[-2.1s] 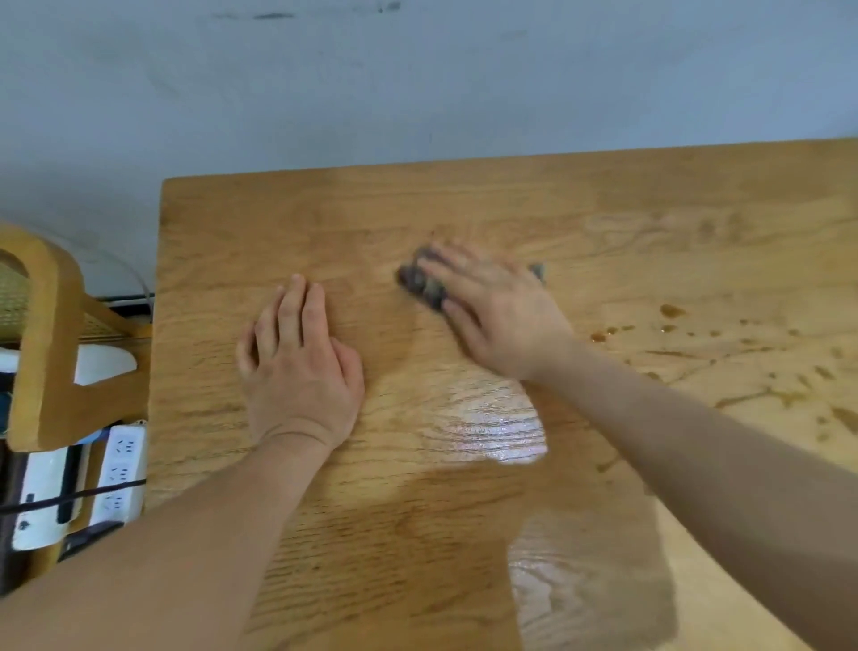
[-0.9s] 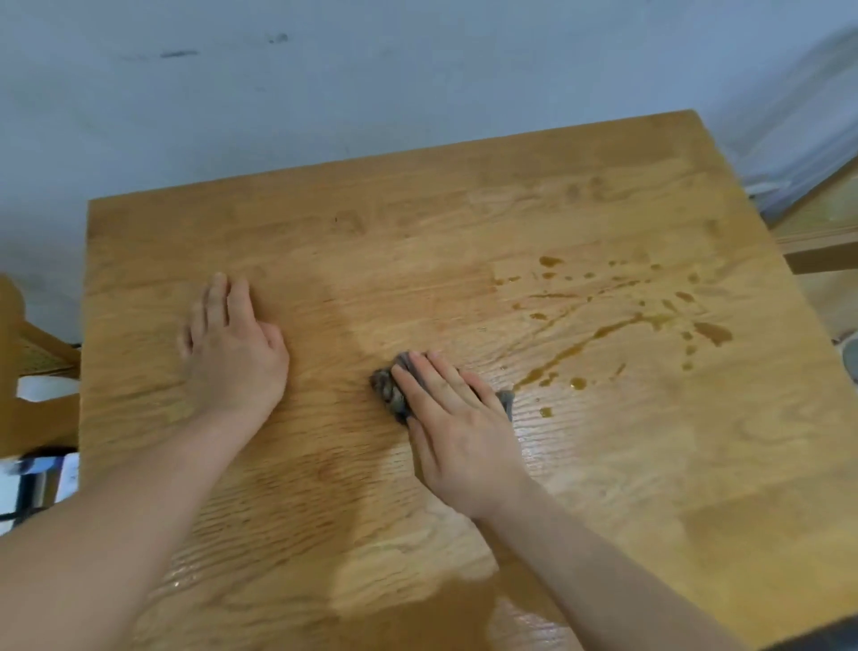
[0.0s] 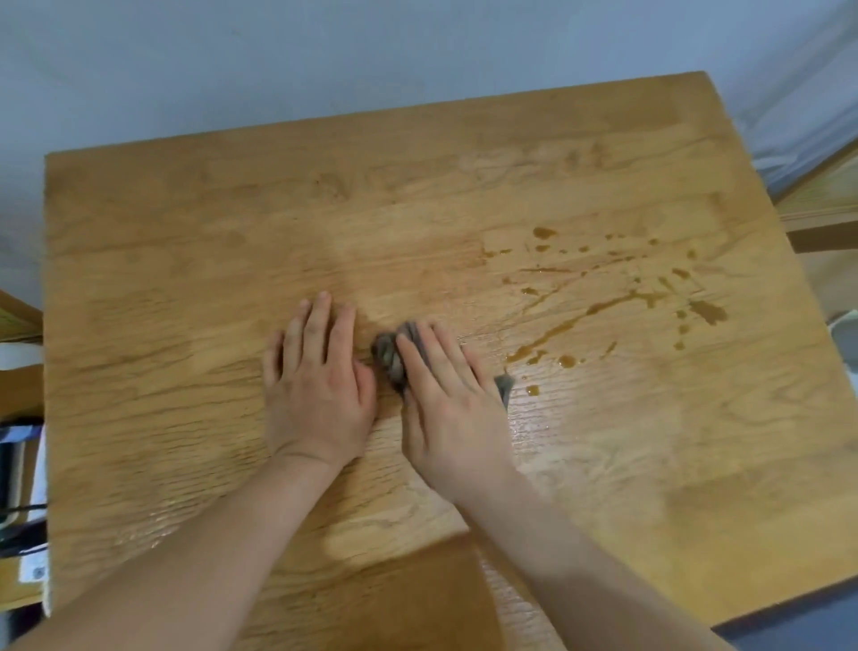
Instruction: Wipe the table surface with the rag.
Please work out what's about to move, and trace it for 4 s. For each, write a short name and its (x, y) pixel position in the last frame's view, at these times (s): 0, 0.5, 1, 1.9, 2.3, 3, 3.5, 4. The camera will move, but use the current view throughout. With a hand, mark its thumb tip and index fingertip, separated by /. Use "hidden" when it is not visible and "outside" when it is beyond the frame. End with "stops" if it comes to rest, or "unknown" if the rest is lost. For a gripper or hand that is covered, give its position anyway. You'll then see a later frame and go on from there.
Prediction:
grey striped rag: (418, 362) (452, 364) (447, 312) (629, 450) (436, 453) (547, 454) (479, 284) (482, 285)
right hand: (416, 384)/(413, 335) (429, 393)/(453, 334) (417, 338)/(415, 293) (604, 475)/(601, 430) (408, 495)/(404, 441) (529, 463)/(543, 417) (454, 297)/(455, 259) (466, 302)/(457, 258)

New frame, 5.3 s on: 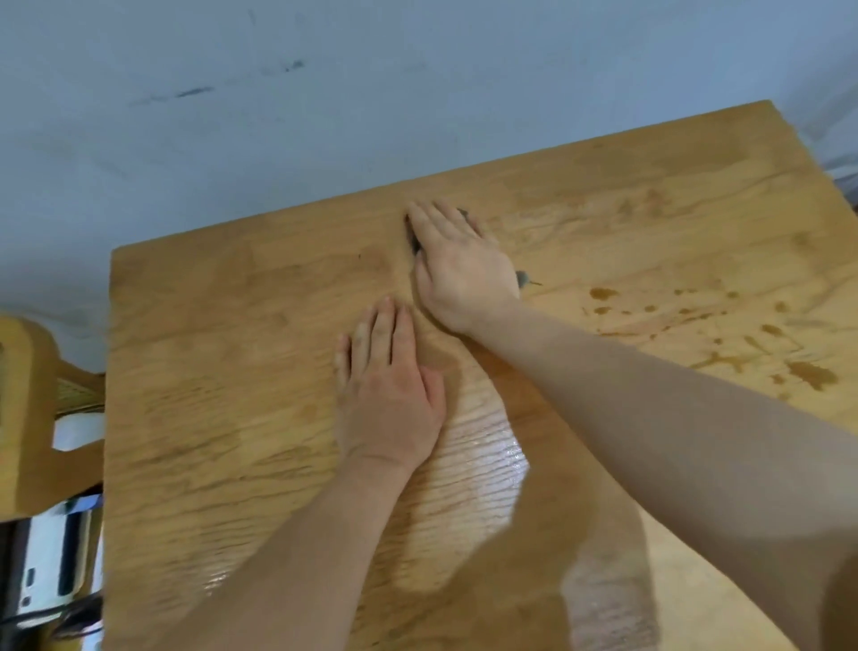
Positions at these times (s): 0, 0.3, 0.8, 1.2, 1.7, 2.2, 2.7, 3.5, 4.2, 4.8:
grey striped rag: (442, 242) (442, 218) (501, 199) (459, 259) (476, 338) (528, 362) (544, 416) (729, 447) (700, 555) (770, 615)
left hand: (420, 361)/(398, 312) (417, 360)/(395, 314) (416, 360)/(395, 313) (420, 360)/(396, 314) (425, 364)/(399, 316) (420, 362)/(400, 313) (419, 365)/(401, 313) (612, 504)/(597, 439) (595, 498)/(593, 445) (641, 553)/(650, 504)
right hand: (424, 247)/(416, 204) (441, 223)/(421, 191) (492, 204)/(481, 170) (451, 272)/(438, 230) (451, 359)/(442, 312) (505, 380)/(502, 324) (517, 437)/(511, 380) (711, 453)/(723, 399) (654, 558)/(666, 494) (752, 625)/(758, 552)

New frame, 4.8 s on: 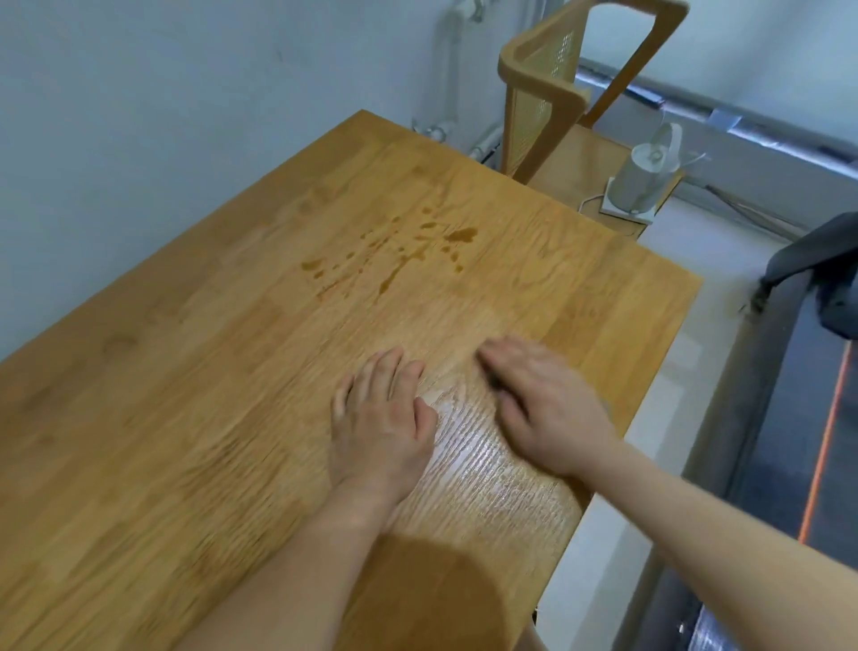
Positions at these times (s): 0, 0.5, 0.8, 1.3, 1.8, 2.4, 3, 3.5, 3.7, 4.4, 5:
grey striped rag: (512, 378) (503, 340) (456, 321) (400, 313) (361, 323) (361, 329) (250, 234) (267, 216) (199, 290) (150, 328) (221, 302)
left hand: (419, 400)/(416, 369) (416, 401)/(413, 368) (418, 404)/(409, 372) (400, 400)/(392, 386) (396, 403)/(392, 386) (352, 391)/(366, 384) (250, 336)/(237, 327) (250, 336)/(238, 323) (256, 342)/(239, 339) stops
right hand: (504, 391)/(488, 349) (499, 347)/(475, 314) (443, 325)/(430, 290) (400, 322)/(369, 311) (367, 332)/(334, 327) (361, 342)/(329, 327) (236, 240)/(220, 223) (257, 224)/(237, 210) (180, 296)/(149, 288) (141, 333)/(104, 337) (210, 307)/(188, 310)

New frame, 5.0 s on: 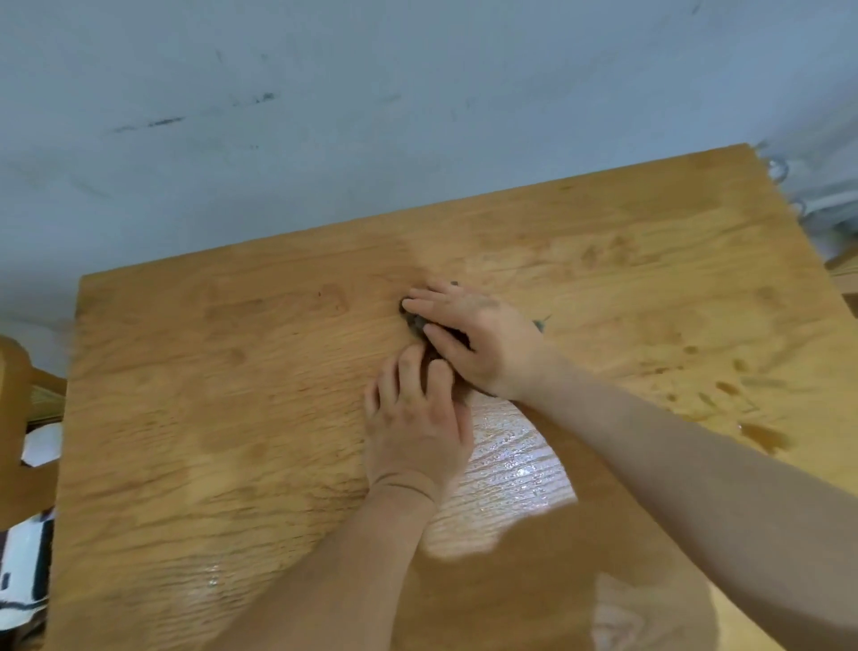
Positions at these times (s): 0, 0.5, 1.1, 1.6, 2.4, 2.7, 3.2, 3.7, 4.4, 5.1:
grey striped rag: (442, 326) (496, 401) (616, 456) (640, 513) (650, 509) (855, 447) (827, 393) (802, 334) (802, 341) (633, 355)
left hand: (454, 400)/(436, 382) (454, 403)/(441, 382) (449, 405)/(446, 402) (437, 403)/(447, 357) (575, 448)/(544, 388) (568, 445)/(546, 387) (568, 444)/(546, 386) (573, 448)/(543, 390) (573, 445)/(541, 386) (567, 451)/(542, 389)
right hand: (431, 330)/(408, 310) (482, 417)/(462, 380) (609, 473)/(590, 417) (625, 530)/(599, 473) (623, 505)/(602, 460) outside/(853, 408) (832, 401)/(831, 353) (795, 343)/(783, 296) (780, 344)/(792, 293) (613, 360)/(602, 314)

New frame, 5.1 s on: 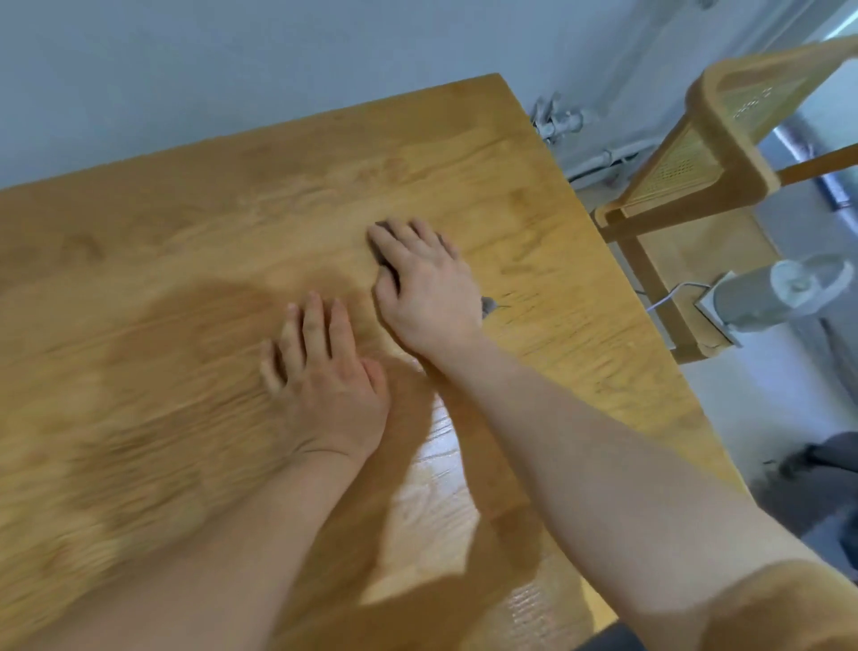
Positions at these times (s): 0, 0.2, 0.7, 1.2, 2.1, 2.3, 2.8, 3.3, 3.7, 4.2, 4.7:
grey striped rag: (410, 263) (417, 270) (378, 235) (472, 167) (420, 138) (308, 162) (270, 145) (453, 95) (489, 159) (476, 81) (506, 82)
left hand: (356, 360)/(332, 309) (358, 358)/(333, 308) (376, 334)/(348, 283) (389, 263)/(374, 227) (313, 243)/(301, 211) (312, 245)/(296, 222) (318, 246)/(299, 226) (313, 244)/(301, 215) (312, 250)/(301, 214) (447, 231)/(423, 196) (447, 241)/(424, 204)
right hand: (389, 270)/(379, 230) (405, 272)/(388, 237) (354, 234)/(340, 212) (459, 167)/(450, 150) (403, 143)/(399, 136) (289, 169)/(266, 147) (244, 143)/(229, 129) (438, 83)/(432, 84) (478, 163)/(476, 132) (470, 84)/(463, 77) (499, 89)/(499, 70)

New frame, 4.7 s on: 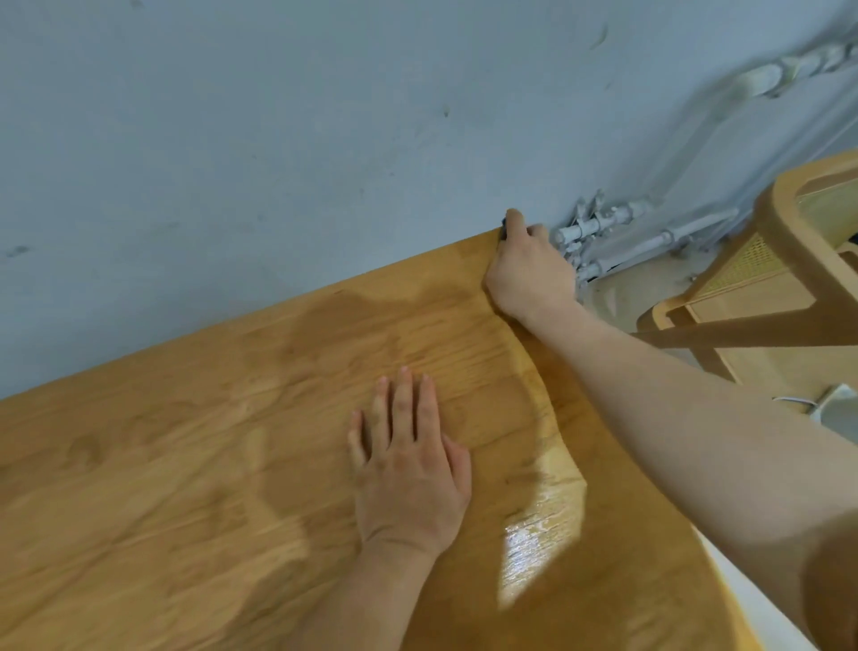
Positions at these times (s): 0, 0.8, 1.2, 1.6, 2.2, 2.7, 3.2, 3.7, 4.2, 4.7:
grey striped rag: (517, 236) (537, 357) (612, 554) (624, 480) (734, 612) (641, 594) (606, 476) (493, 259) (514, 289) (616, 467)
left hand: (443, 437)/(421, 384) (444, 439)/(426, 386) (462, 459)/(448, 402) (591, 572)/(577, 499) (699, 570)/(722, 503) (598, 610)/(631, 605) (508, 391)/(498, 349) (511, 389)/(494, 344) (510, 394)/(498, 348) (514, 398)/(504, 369)
right hand: (509, 247)/(511, 222) (528, 373)/(519, 326) (604, 573)/(581, 508) (630, 458)/(617, 408) (780, 551)/(720, 534) (624, 582)/(699, 516) (627, 445)/(646, 474) (507, 234)/(516, 266) (534, 261)/(527, 286) (641, 433)/(651, 485)

